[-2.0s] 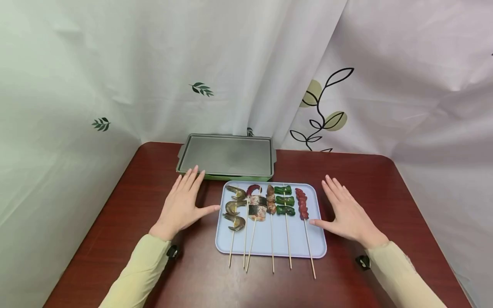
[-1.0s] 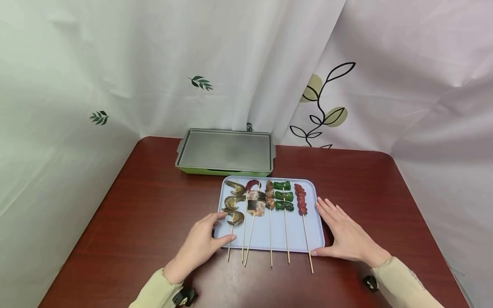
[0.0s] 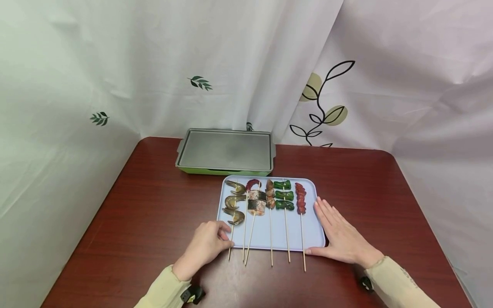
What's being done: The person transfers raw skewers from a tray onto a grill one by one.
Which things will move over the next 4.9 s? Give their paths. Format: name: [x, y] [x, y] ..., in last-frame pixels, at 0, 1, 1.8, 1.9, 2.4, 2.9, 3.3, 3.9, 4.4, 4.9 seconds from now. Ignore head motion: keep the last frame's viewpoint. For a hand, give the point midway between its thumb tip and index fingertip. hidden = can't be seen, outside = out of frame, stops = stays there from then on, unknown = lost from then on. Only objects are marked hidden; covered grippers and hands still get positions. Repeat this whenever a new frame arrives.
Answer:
shrimp skewer: [234, 210] [233, 208] [231, 198] [231, 197] [237, 195] [207, 152] [196, 149] [194, 153] stops
left hand: [228, 242] [227, 239] [216, 232] [214, 230] [218, 230] [197, 185] [188, 173] [185, 175] [178, 171] [187, 172]

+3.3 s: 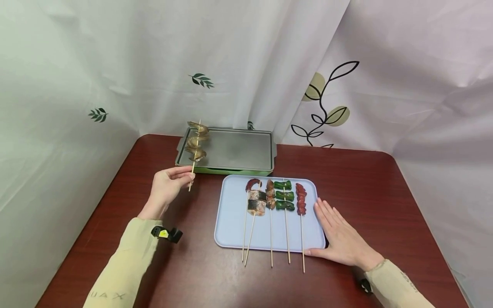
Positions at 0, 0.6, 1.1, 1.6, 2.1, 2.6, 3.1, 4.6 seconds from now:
left hand: [188, 172] [185, 173] [178, 169] [187, 171] [203, 184] [219, 202] [236, 220] [243, 230]

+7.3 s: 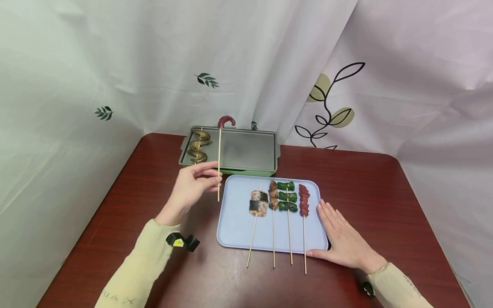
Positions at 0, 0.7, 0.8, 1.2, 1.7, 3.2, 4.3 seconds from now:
octopus tentacle skewer: [220, 135] [215, 138] [216, 140] [213, 143] stops
left hand: [215, 171] [209, 164] [209, 165] [206, 166] [202, 166] [233, 209] [250, 230]

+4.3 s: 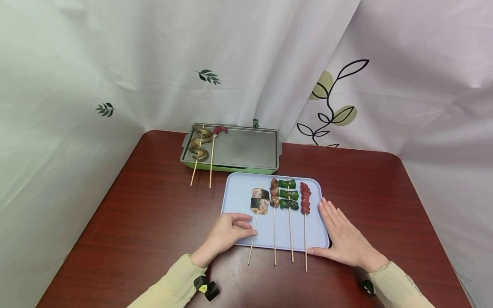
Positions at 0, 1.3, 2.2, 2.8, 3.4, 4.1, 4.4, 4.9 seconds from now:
seaweed-wrapped fish skewer: [260, 202] [260, 202] [260, 202] [261, 204] [261, 192] [240, 146] [234, 140] [229, 144]
left hand: [251, 228] [253, 232] [253, 231] [252, 232] [251, 223] [234, 171] [229, 161] [221, 162]

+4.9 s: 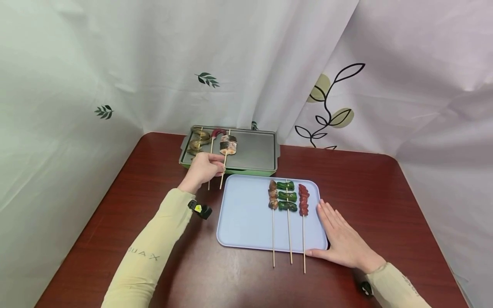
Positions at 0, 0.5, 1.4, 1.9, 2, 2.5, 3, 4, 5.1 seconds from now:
left hand: [220, 164] [219, 162] [234, 178] [240, 197] [242, 201] [252, 220] [262, 225] [274, 235] [267, 237]

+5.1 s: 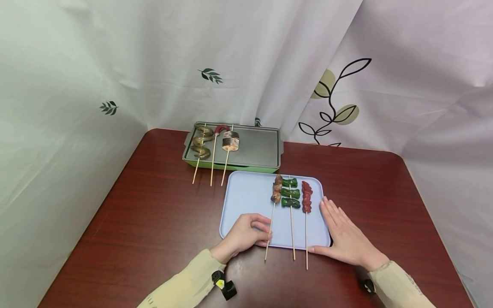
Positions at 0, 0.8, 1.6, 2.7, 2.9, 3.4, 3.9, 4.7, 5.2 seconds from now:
brown meat skewer: [276, 198] [281, 194] [274, 172] [258, 149] [252, 142] [246, 139] [243, 145] stops
left hand: [270, 234] [270, 232] [264, 211] [249, 184] [245, 175] [239, 168] [237, 169] [236, 168] [246, 175]

